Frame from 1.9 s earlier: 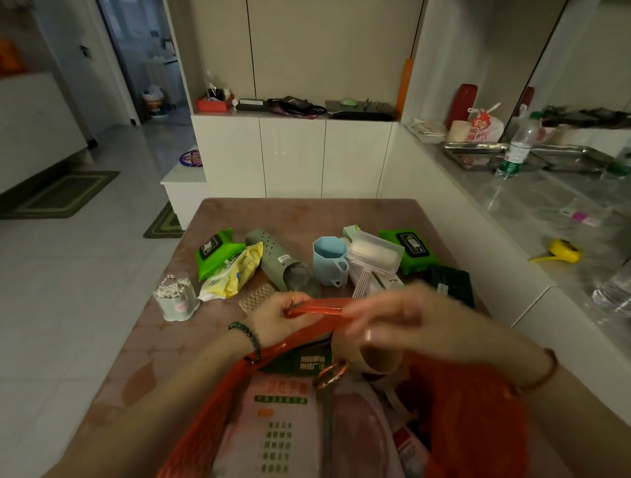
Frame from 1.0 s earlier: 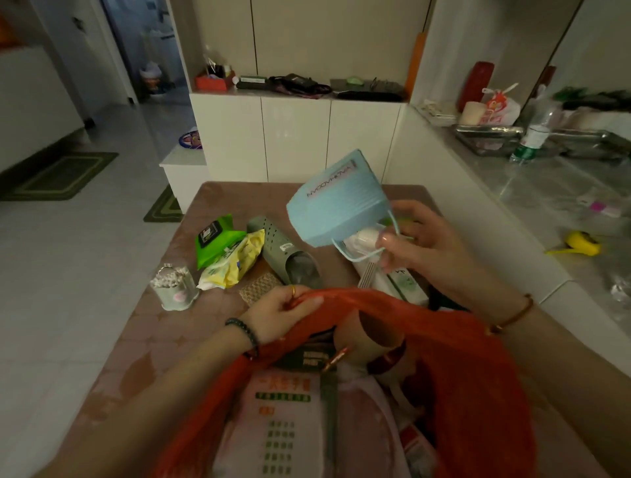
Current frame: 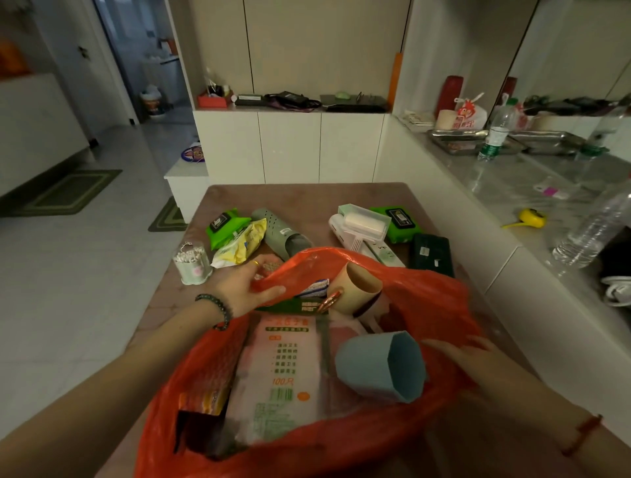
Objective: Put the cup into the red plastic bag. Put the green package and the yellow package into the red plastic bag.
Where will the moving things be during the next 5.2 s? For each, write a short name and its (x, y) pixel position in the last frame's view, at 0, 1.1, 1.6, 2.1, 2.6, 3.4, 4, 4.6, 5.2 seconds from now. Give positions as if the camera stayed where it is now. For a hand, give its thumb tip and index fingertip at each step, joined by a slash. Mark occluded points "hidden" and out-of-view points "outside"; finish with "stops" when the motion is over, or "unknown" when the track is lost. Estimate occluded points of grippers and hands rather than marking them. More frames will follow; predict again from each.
red plastic bag: (311, 365) (333, 352) (333, 352) (333, 352) (333, 352) (322, 366) (345, 354) stops
green wet wipes pack: (227, 228) (227, 228) (224, 225) (219, 195) (305, 269) (343, 343) (349, 351) stops
yellow baby wipes pack: (241, 244) (241, 244) (241, 244) (241, 244) (241, 244) (241, 244) (241, 244) (241, 245) (288, 203)
left hand: (286, 289)/(280, 263) (240, 260)/(245, 267) (206, 233)/(198, 224) (199, 204)/(193, 207) (303, 250)/(309, 240) (351, 327)/(320, 302) (235, 233)/(229, 217) (230, 246)/(233, 257) (264, 210)/(268, 204)
right hand: (440, 403)/(412, 338) (303, 209)/(295, 198) (229, 221)/(242, 211) (233, 177)/(229, 178) (326, 240)/(320, 212) (459, 323)/(451, 308) (346, 198)/(346, 177) (258, 228)/(264, 227) (311, 173)/(298, 198)

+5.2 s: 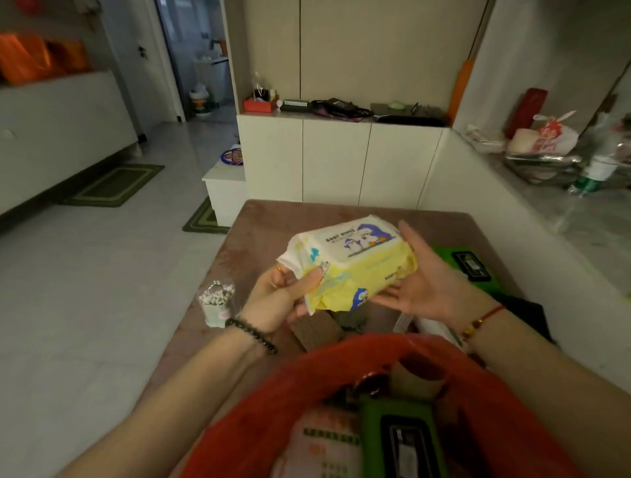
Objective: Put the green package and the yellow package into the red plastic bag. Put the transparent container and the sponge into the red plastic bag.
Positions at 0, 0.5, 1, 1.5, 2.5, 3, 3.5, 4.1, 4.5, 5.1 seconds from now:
red plastic bag: (380, 414) (375, 446) (388, 455) (337, 434) (337, 434) outside (393, 472) (375, 438) stops
yellow baby wipes pack: (350, 263) outside outside (311, 473) stops
clear cotton swab container: (217, 303) (217, 303) (217, 303) (218, 304) (294, 264) (476, 469) outside outside stops
brown woven sponge: (315, 331) (315, 331) (315, 331) (315, 331) (315, 331) (315, 331) (315, 331) (315, 331) (302, 322) (374, 292)
left hand: (319, 276)/(326, 267) (262, 427)/(254, 387) (275, 440)/(260, 431) (230, 312)/(186, 301) (309, 265)/(301, 240) (385, 390)/(364, 336) (370, 359)/(378, 371) (293, 301)/(289, 301) (297, 317)/(300, 323) (340, 373)/(326, 326)
right hand: (388, 228)/(361, 253) (478, 439)/(440, 417) (346, 438)/(345, 404) (264, 299)/(273, 269) (293, 285)/(284, 244) (490, 443)/(446, 444) (498, 451)/(475, 447) (338, 302)/(340, 291) (299, 328)/(322, 305) (380, 300)/(377, 272)

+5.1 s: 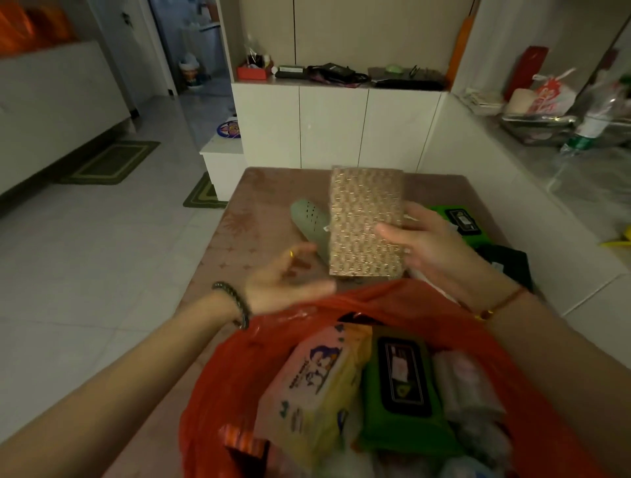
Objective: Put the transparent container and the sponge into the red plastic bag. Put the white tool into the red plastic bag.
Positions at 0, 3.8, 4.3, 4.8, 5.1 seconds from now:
red plastic bag: (375, 389) (326, 359) (355, 350) stops
brown woven sponge: (367, 222) (275, 349) stops
right hand: (372, 228)/(369, 205) outside/(563, 450) (549, 225)/(542, 211) (444, 236)/(473, 212) (447, 226)/(474, 200)

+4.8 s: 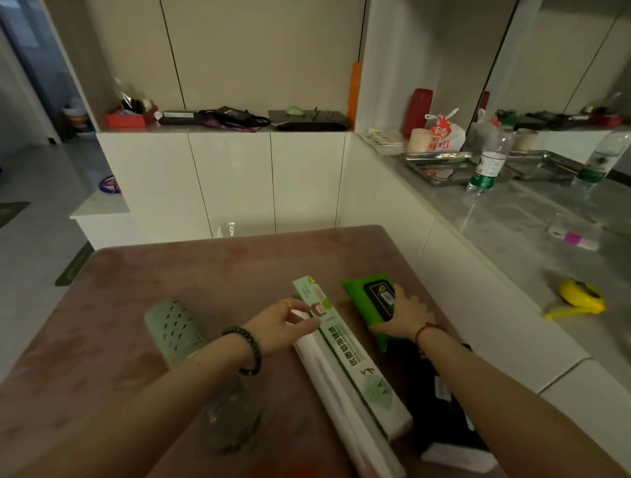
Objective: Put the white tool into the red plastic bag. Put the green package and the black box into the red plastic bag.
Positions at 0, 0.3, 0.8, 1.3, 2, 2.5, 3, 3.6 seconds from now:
red plastic bag: (296, 471) (296, 471) (296, 471) outside outside outside stops
green wet wipes pack: (378, 304) (376, 290) outside outside outside stops
dark green-black tissue pack: (449, 409) (449, 409) (449, 409) (449, 409) (449, 409) (449, 409) (456, 379) hidden
left hand: (319, 318)/(313, 308) (334, 308)/(323, 303) (335, 459)/(334, 417) outside outside outside (388, 384)/(365, 351) unknown
right hand: (367, 329)/(396, 285) (368, 313)/(395, 270) outside/(452, 400) unknown

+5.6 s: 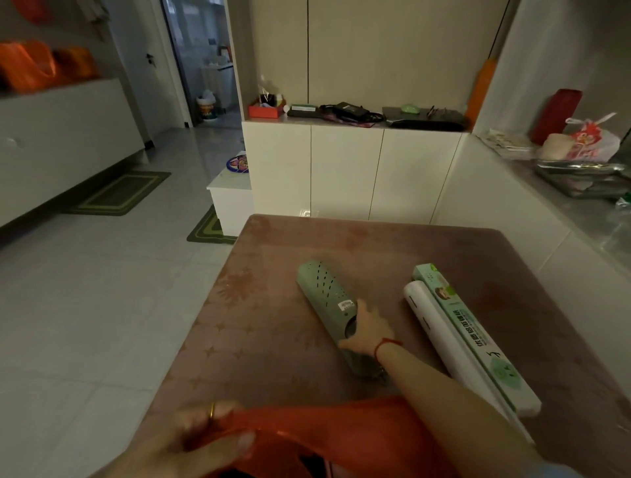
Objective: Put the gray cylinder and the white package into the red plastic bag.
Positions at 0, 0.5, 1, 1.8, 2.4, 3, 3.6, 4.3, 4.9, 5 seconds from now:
red plastic bag: hidden (384, 458) (392, 452) (366, 446) (313, 345) (306, 363) (315, 361) (321, 361) (307, 371) (307, 369)
gray perforated cylinder: (338, 313) (459, 341) outside (284, 374) stops
white plastic wrap roll: (458, 355) (458, 355) (458, 355) (458, 355) (458, 355) (509, 440) (596, 346) (370, 407) (470, 442) (470, 442)
right hand: (336, 345)/(359, 298) outside/(485, 408) outside outside (507, 293)/(489, 287) (476, 397)/(476, 378) (565, 432)/(581, 376) (301, 388)/(300, 377) (473, 392)/(539, 317) (459, 407)/(485, 390)

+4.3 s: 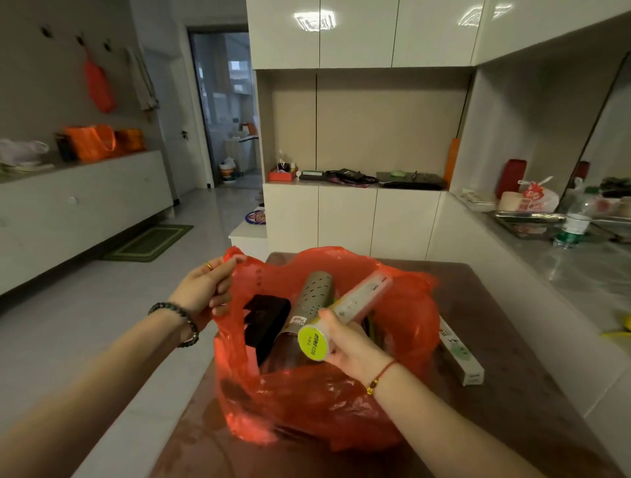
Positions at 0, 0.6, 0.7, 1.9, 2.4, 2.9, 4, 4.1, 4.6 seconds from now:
red plastic bag: (325, 355) (322, 356) (323, 354) hidden (322, 345) (320, 359) (324, 345) (326, 346) (328, 326)
white plastic wrap roll: (345, 313) (387, 319) (387, 319) (387, 319) (387, 319) (387, 319) (387, 319) (387, 319) hidden
long pale green box: (457, 350) (457, 350) (457, 350) (443, 322) (457, 248) (335, 308) (334, 301) stops
left hand: (236, 257)/(249, 261) (216, 244)/(231, 242) (220, 243)/(235, 239) unknown
right hand: (313, 311)/(312, 316) (404, 323)/(440, 285) (402, 340)/(425, 342) (440, 354)/(462, 348) (489, 274)/(470, 274) (312, 307)/(312, 317) (421, 251)/(424, 251) (436, 240)/(439, 241) (429, 179)/(425, 177)

